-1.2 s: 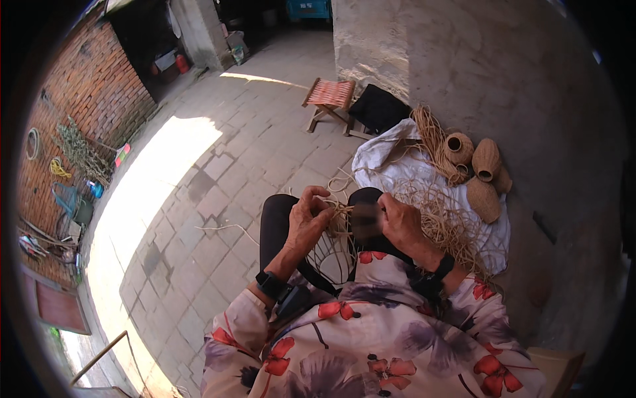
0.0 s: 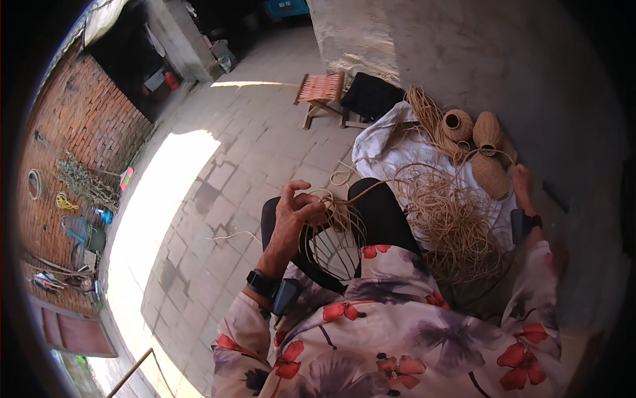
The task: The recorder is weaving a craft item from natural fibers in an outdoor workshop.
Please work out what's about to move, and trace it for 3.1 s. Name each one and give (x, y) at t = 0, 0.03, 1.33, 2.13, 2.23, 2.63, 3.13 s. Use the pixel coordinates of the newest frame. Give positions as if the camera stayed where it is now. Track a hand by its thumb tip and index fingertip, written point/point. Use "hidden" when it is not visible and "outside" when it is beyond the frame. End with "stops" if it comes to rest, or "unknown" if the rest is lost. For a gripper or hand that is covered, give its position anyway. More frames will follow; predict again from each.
long twisted fiber weaving strand: (402, 177) (408, 179) (397, 188) (369, 215) (369, 183) (419, 189) (358, 212)
left hand: (318, 206)/(306, 186) (321, 205)/(310, 185) (334, 220)/(333, 212) (333, 218)/(330, 214) (329, 218)/(328, 214) (323, 214)/(321, 211) (322, 216)/(326, 212)
right hand: (503, 167)/(507, 173) (511, 174)/(516, 179) (462, 187)/(460, 177) (353, 188)/(358, 186) (395, 169)/(399, 177) (558, 178)/(561, 181) (357, 188)/(360, 186)

